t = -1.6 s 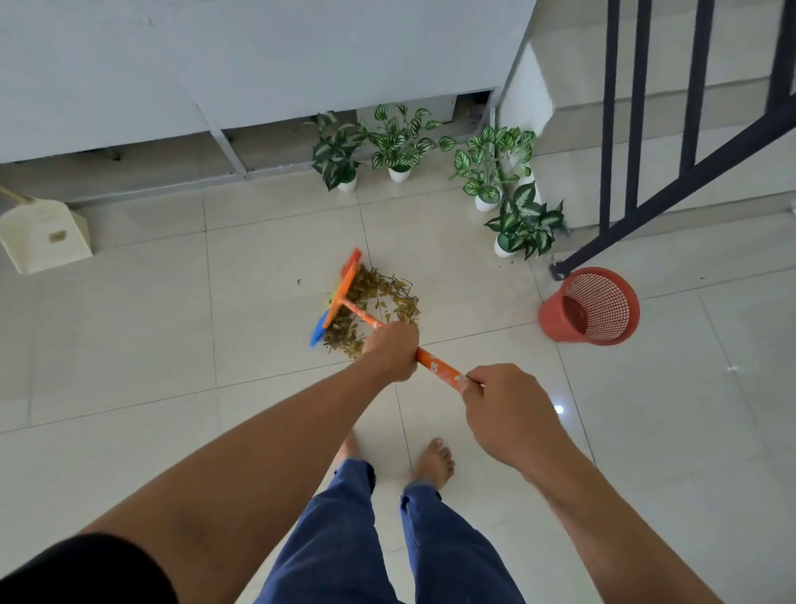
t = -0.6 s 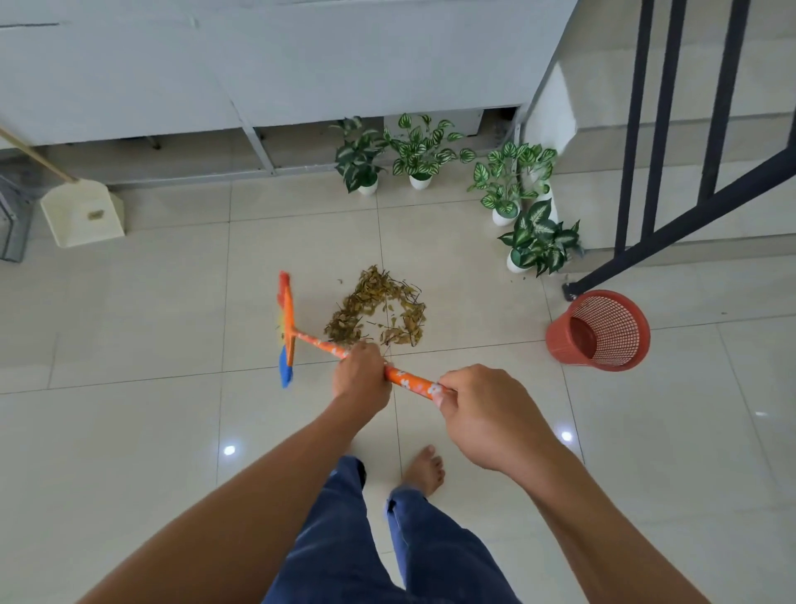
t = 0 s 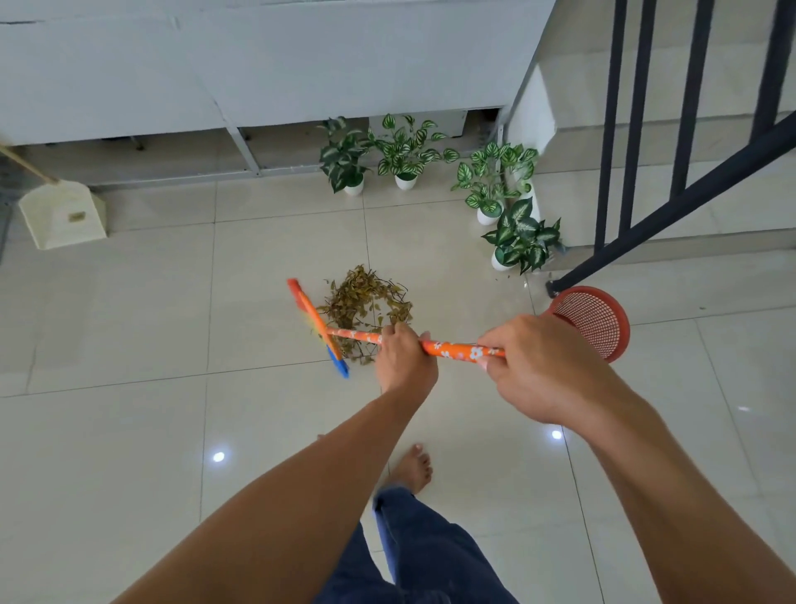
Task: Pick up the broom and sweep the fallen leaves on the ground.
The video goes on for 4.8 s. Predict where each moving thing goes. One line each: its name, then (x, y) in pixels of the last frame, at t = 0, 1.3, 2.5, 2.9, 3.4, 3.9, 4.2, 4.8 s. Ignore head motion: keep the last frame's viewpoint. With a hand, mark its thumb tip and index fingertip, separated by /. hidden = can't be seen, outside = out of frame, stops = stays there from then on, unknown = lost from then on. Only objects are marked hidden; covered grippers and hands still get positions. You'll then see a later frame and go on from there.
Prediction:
orange broom with multicolored bristles: (361, 336) (318, 337) (323, 297) (359, 281) (380, 335) (388, 321) (385, 286) (294, 274)
pile of dry fallen leaves: (367, 305) (361, 295) (345, 287) (327, 287) (358, 299) (351, 290) stops
left hand: (422, 333)/(411, 339) (382, 337)/(368, 344) (363, 351)/(364, 349) (418, 329)/(419, 323) (418, 374)/(414, 380) (432, 357)/(435, 357) (443, 321)/(435, 324) (377, 299)/(369, 306)
right hand: (480, 348)/(488, 363) (427, 351)/(430, 360) (403, 387)/(396, 401) (457, 360)/(454, 377) (428, 398)/(422, 406) (439, 370)/(437, 386) (436, 326)/(434, 340) (359, 274)/(359, 285)

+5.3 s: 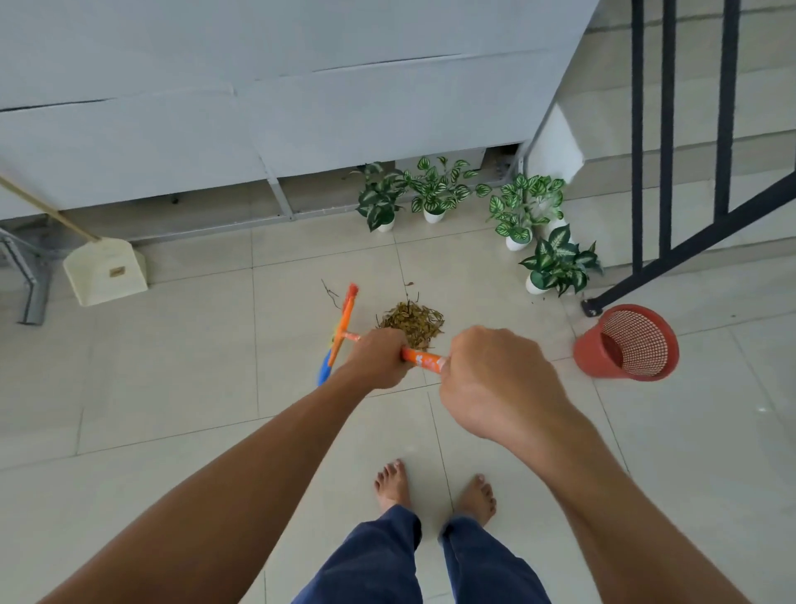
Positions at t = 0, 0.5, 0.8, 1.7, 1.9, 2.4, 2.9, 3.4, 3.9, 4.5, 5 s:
orange broom with multicolored bristles: (352, 338) (336, 358) (287, 341) (314, 301) (308, 289) (358, 317) (403, 322) (434, 282) (476, 295) (320, 326) outside
left hand: (406, 356)/(401, 357) (395, 372)/(383, 377) (354, 357)/(342, 356) (360, 327)/(353, 332) (332, 318)/(331, 325) (390, 347)/(392, 350) (417, 355)/(417, 363) (446, 323)/(443, 328) (484, 338)/(484, 342) (358, 340)/(361, 331) (77, 352)/(93, 343)
right hand: (449, 355)/(470, 372) (429, 368)/(447, 384) (381, 354)/(389, 367) (394, 329)/(402, 341) (370, 331)/(371, 333) (440, 353)/(449, 365) (464, 364)/(467, 377) (519, 337)/(517, 350) (583, 353)/(579, 367) (401, 332)/(419, 344) outside/(18, 370)

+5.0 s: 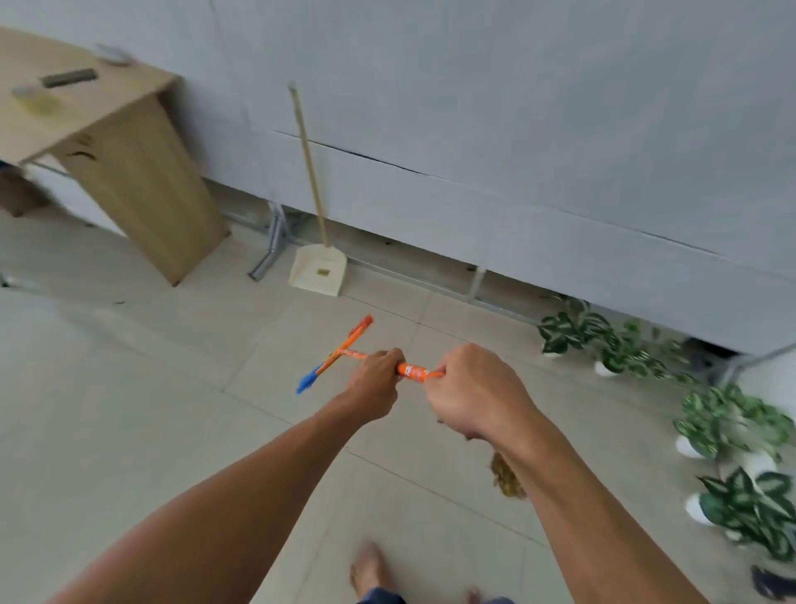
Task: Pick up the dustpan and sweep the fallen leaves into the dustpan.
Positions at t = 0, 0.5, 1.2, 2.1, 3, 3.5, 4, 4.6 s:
orange broom with multicolored bristles: (357, 355) (348, 226) (334, 161) (322, 142) (356, 197) (382, 249) (369, 351) (526, 486)
cream long-handled dustpan: (318, 268) (318, 268) (290, 178) (291, 171) (318, 208) (338, 235) (321, 298) (416, 391)
left hand: (393, 370)/(400, 367) (335, 260)/(340, 264) (292, 144)/(292, 139) (288, 97)/(288, 100) unknown
right hand: (430, 375)/(435, 396) (314, 203)/(333, 226) (345, 125)/(347, 144) (340, 131)/(333, 136) (364, 179)/(361, 188) (394, 247)/(395, 238) (376, 367)/(372, 366) (535, 546)/(530, 535)

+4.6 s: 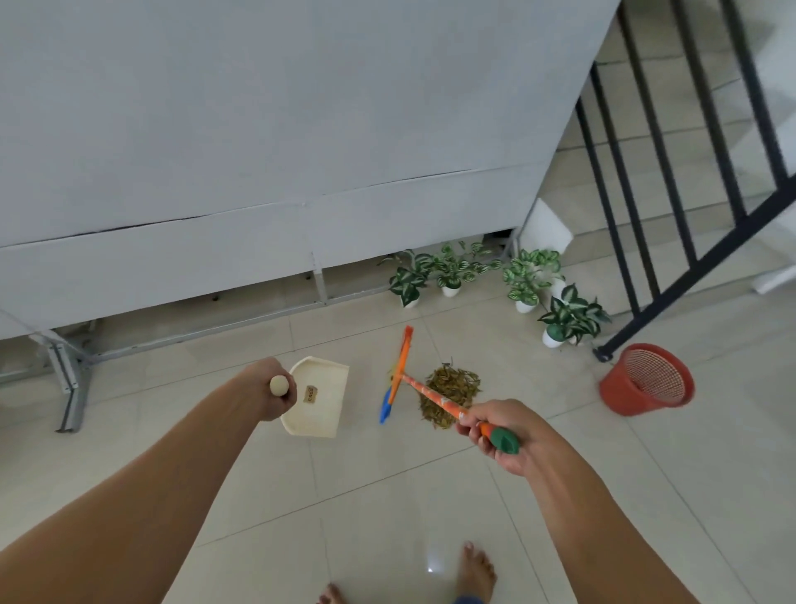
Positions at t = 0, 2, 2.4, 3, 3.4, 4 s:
orange broom with multicolored bristles: (434, 396) (533, 369) (522, 372) (520, 377) (517, 384) (507, 374)
cream long-handled dustpan: (316, 396) hidden (410, 374) (420, 371) (408, 385) (412, 386)
pile of dry fallen leaves: (449, 394) (449, 394) (449, 394) (449, 394) (449, 394) (481, 374)
right hand: (463, 429)/(457, 426) (567, 391)/(567, 395) (561, 395)/(567, 400) (552, 400)/(560, 401) (562, 414)/(559, 410) (561, 399)/(550, 393)

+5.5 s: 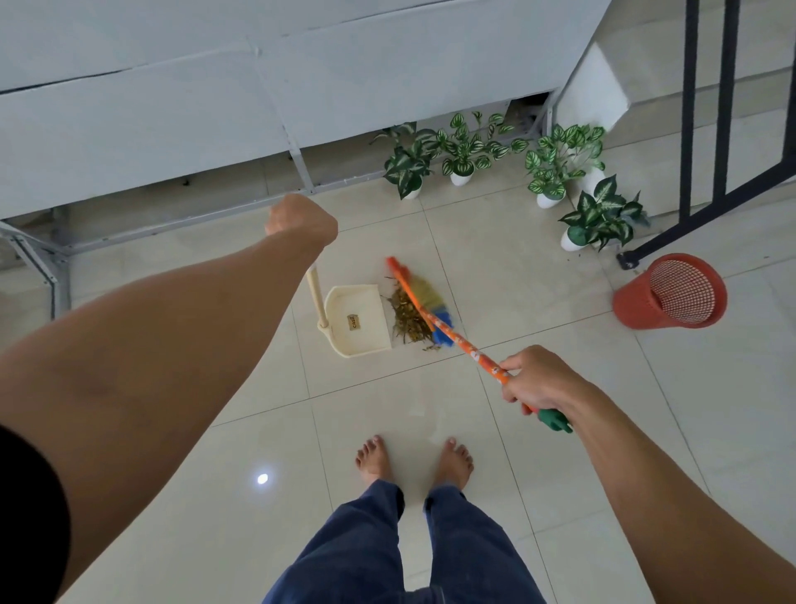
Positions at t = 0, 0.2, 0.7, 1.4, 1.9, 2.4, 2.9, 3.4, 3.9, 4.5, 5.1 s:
orange broom with multicolored bristles: (460, 341) (443, 343) (415, 358) (415, 355) (407, 359) (395, 312) (355, 312) (414, 305) (445, 347) (465, 446) (476, 451)
cream long-handled dustpan: (356, 320) (352, 320) (349, 325) (350, 327) (346, 330) (333, 341) (293, 387) (321, 372) (330, 403) (326, 478) (314, 460)
pile of dry fallen leaves: (412, 315) (371, 319) (345, 328) (344, 330) (337, 332) (326, 345) (288, 390) (316, 374) (324, 402) (322, 459) (308, 457)
left hand: (388, 437)/(382, 422) (386, 442)/(379, 425) (386, 449)/(377, 431) (384, 455)/(375, 436) (385, 456)/(378, 437) (372, 465)/(362, 445) (363, 471)/(351, 452) (363, 456)/(354, 437) (346, 437)/(336, 412) (186, 413)/(183, 416) (335, 552)/(325, 532)
right hand: (515, 400)/(499, 382) (517, 403)/(496, 367) (469, 417)/(454, 384) (473, 419)/(459, 380) (470, 423)/(453, 388) (439, 353)/(429, 348) (365, 330)/(362, 325) (439, 328)/(432, 323) (468, 370)/(457, 362) (505, 490)/(497, 490) (507, 480)/(512, 503)

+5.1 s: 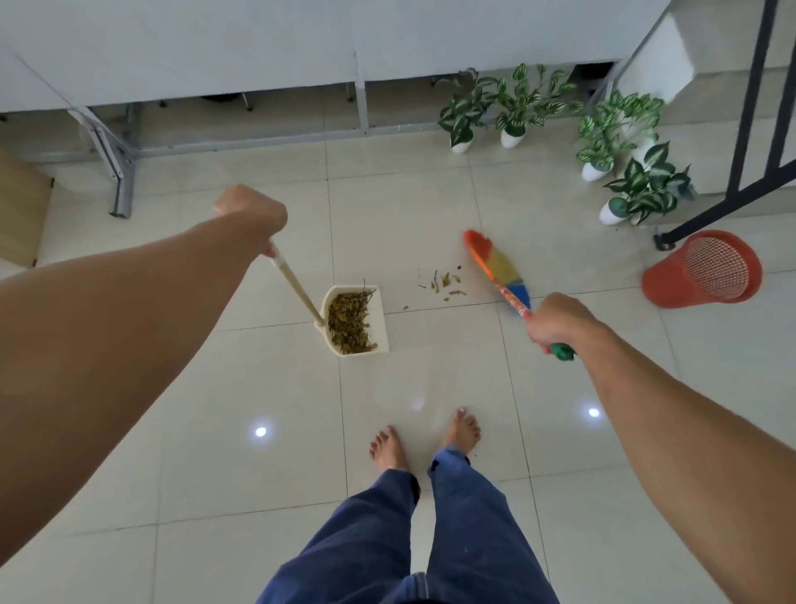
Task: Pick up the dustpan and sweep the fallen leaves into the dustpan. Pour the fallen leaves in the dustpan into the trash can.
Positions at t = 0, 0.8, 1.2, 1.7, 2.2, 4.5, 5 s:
orange broom with multicolored bristles: (515, 301) (466, 329) (475, 314) (442, 317) (437, 331) (617, 356) outside
cream long-handled dustpan: (354, 320) (353, 316) (351, 318) (347, 318) (346, 319) (467, 313) (766, 337)
pile of dry fallen leaves: (348, 321) (347, 317) (345, 319) (342, 319) (340, 320) (459, 312) (752, 335)
left hand: (364, 397)/(354, 387) (400, 428)/(390, 411) (398, 430)/(389, 412) (395, 429)/(387, 412) (395, 436)/(383, 415) (415, 284)/(414, 283) (685, 302)/(668, 298)
right hand: (539, 330)/(542, 346) (512, 382)/(500, 365) (518, 369)/(507, 363) (505, 383)/(485, 352) (499, 406)/(485, 368) (647, 441)/(636, 432) outside

